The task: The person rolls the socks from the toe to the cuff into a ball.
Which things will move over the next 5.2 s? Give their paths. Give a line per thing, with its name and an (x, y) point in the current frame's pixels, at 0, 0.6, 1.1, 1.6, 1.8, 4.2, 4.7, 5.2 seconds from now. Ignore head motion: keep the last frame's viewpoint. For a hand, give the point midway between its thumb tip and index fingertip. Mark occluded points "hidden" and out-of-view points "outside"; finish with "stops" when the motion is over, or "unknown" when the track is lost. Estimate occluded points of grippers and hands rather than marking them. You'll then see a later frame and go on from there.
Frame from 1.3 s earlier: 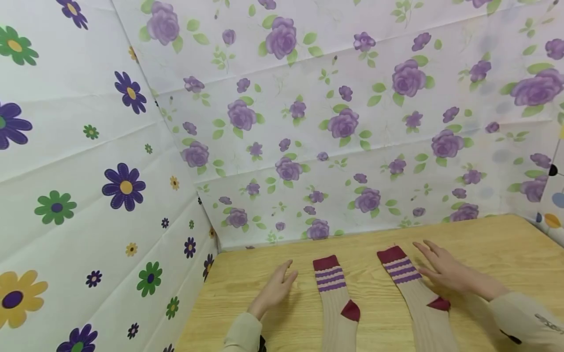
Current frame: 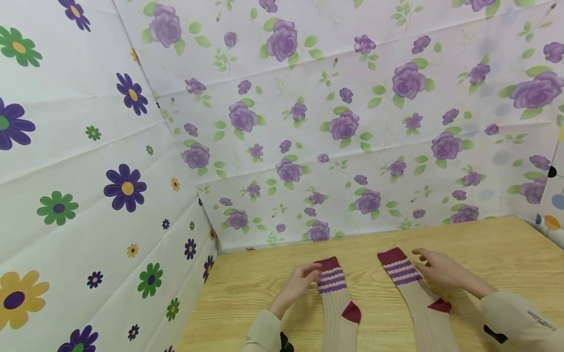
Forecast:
beige sock with purple stripes and maroon cuff: (421, 301) (421, 301) (421, 301) (420, 303) (420, 302) (397, 291) (384, 291) (370, 294)
left hand: (316, 266) (330, 268) (345, 276) (357, 280) (360, 281) (389, 307) (375, 307) (361, 307)
right hand: (406, 257) (408, 263) (410, 274) (409, 278) (408, 278) (387, 240) unknown

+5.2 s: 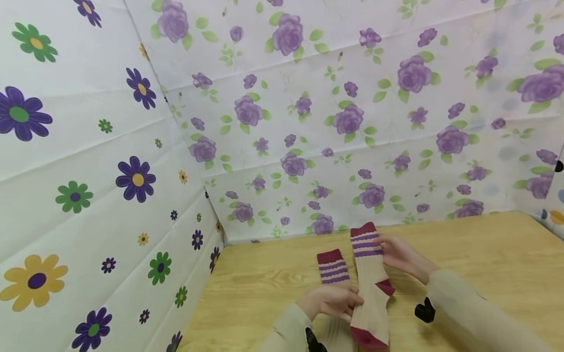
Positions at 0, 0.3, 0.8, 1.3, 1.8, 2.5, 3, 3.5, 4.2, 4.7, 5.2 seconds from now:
beige sock with purple stripes and maroon cuff: (372, 286) (364, 287) (354, 287) (343, 294) stops
left hand: (363, 298) (359, 301) (348, 306) (336, 315) (328, 325) (319, 336) (319, 339) (324, 336) (326, 311) (332, 325) (337, 351)
right hand: (365, 235) (356, 237) (345, 242) (332, 249) (326, 255) (332, 267) (341, 282) (340, 293) (341, 312) (340, 327) outside

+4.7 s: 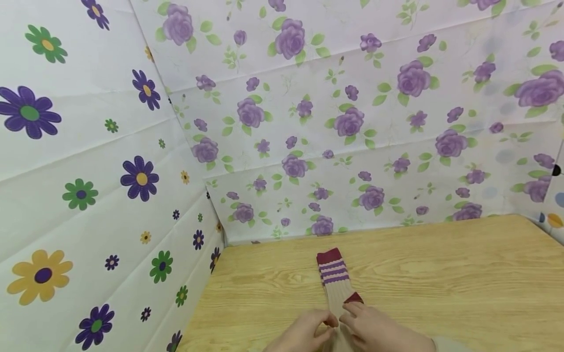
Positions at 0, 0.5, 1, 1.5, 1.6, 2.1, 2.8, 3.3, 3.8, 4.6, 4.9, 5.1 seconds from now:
left hand: (332, 325) (337, 350) outside (334, 348) (335, 347) outside outside (340, 351) (334, 341) (341, 345) stops
right hand: (340, 327) outside outside outside outside (335, 348) outside outside unknown

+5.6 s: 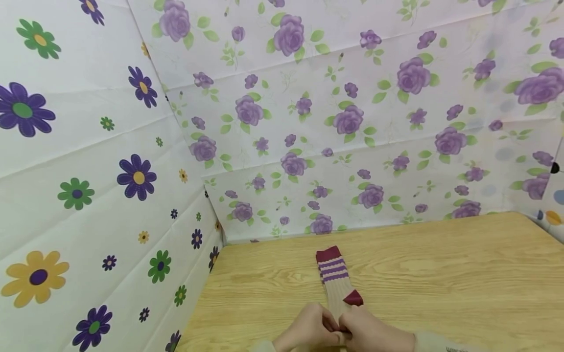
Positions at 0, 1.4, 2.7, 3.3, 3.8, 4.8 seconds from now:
left hand: (336, 333) (330, 319) (332, 326) (332, 326) (334, 326) (331, 318)
right hand: (336, 336) (332, 330) (340, 321) (343, 320) (344, 325) (333, 327)

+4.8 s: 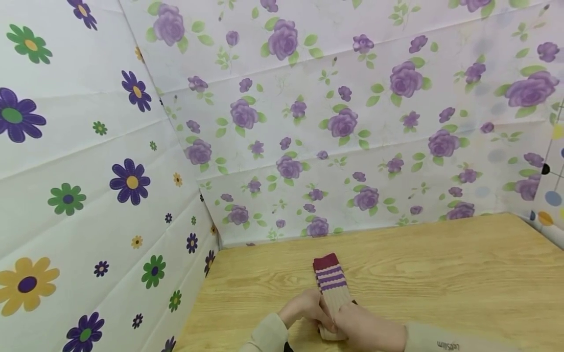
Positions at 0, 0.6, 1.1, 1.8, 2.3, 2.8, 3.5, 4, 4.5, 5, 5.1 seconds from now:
beige sock with purple stripes and maroon cuff: (335, 294) (333, 294) (333, 290) (337, 289) (338, 287) (338, 284) (338, 283) (337, 278) stops
beige sock with purple stripes and maroon cuff: (326, 292) (326, 293) (326, 290) (330, 289) (331, 288) (331, 285) (331, 284) (331, 280) stops
left hand: (327, 321) (327, 317) (325, 318) (328, 322) (329, 317) (326, 310) (328, 302) stops
right hand: (329, 330) (333, 323) (335, 317) (338, 316) (334, 313) (327, 308) (328, 304) (340, 299) (337, 300) stops

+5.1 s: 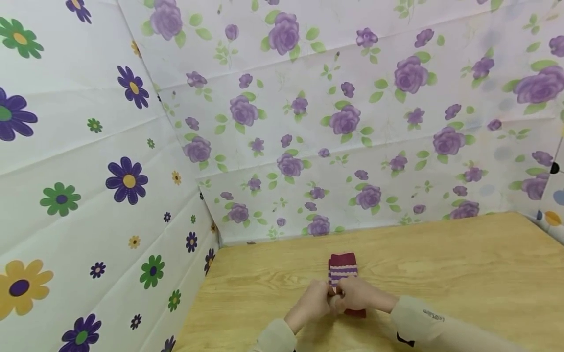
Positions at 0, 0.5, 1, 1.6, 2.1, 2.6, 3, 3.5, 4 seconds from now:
left hand: (331, 303) (326, 300) (326, 295) (332, 296) (331, 291) (331, 285) (337, 291) (332, 285) (335, 285)
right hand: (335, 301) (337, 297) (338, 293) (339, 293) (345, 289) (342, 286) (345, 283) (344, 281) (340, 279)

